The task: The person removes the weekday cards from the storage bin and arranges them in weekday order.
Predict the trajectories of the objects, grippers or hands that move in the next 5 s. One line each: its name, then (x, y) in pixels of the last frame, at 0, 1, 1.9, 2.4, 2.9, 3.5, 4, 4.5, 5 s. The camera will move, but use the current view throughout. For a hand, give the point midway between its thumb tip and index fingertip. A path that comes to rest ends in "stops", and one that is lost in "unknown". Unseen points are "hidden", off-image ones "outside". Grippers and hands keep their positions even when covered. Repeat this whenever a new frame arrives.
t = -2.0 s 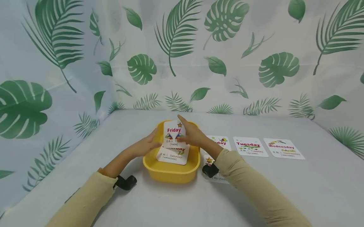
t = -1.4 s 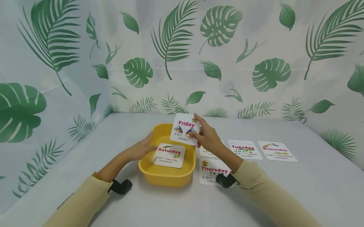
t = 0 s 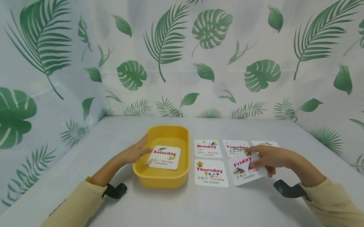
Friday card: (247, 168) (251, 177) stops
Saturday card: (164, 158) (164, 158) (164, 158) (164, 158) (164, 160) (161, 153) (162, 138) (189, 135) (252, 152)
right hand: (251, 160) (258, 173) (258, 174) (228, 148) (176, 155) (170, 145) (176, 127) (205, 122) (268, 137)

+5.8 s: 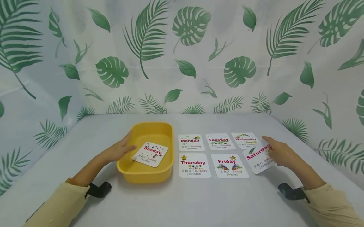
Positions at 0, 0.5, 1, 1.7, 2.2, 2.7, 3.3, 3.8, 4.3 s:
Saturday card: (260, 158) (262, 163) (257, 165) stops
Sunday card: (150, 154) (150, 154) (150, 154) (150, 154) (150, 154) (144, 152) (142, 152) (141, 145) (159, 132)
right hand: (271, 143) (274, 154) (268, 162) (267, 160) unknown

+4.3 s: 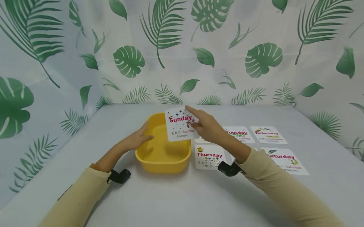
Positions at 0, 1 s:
Sunday card: (181, 124) (254, 194)
right hand: (195, 116) (266, 186)

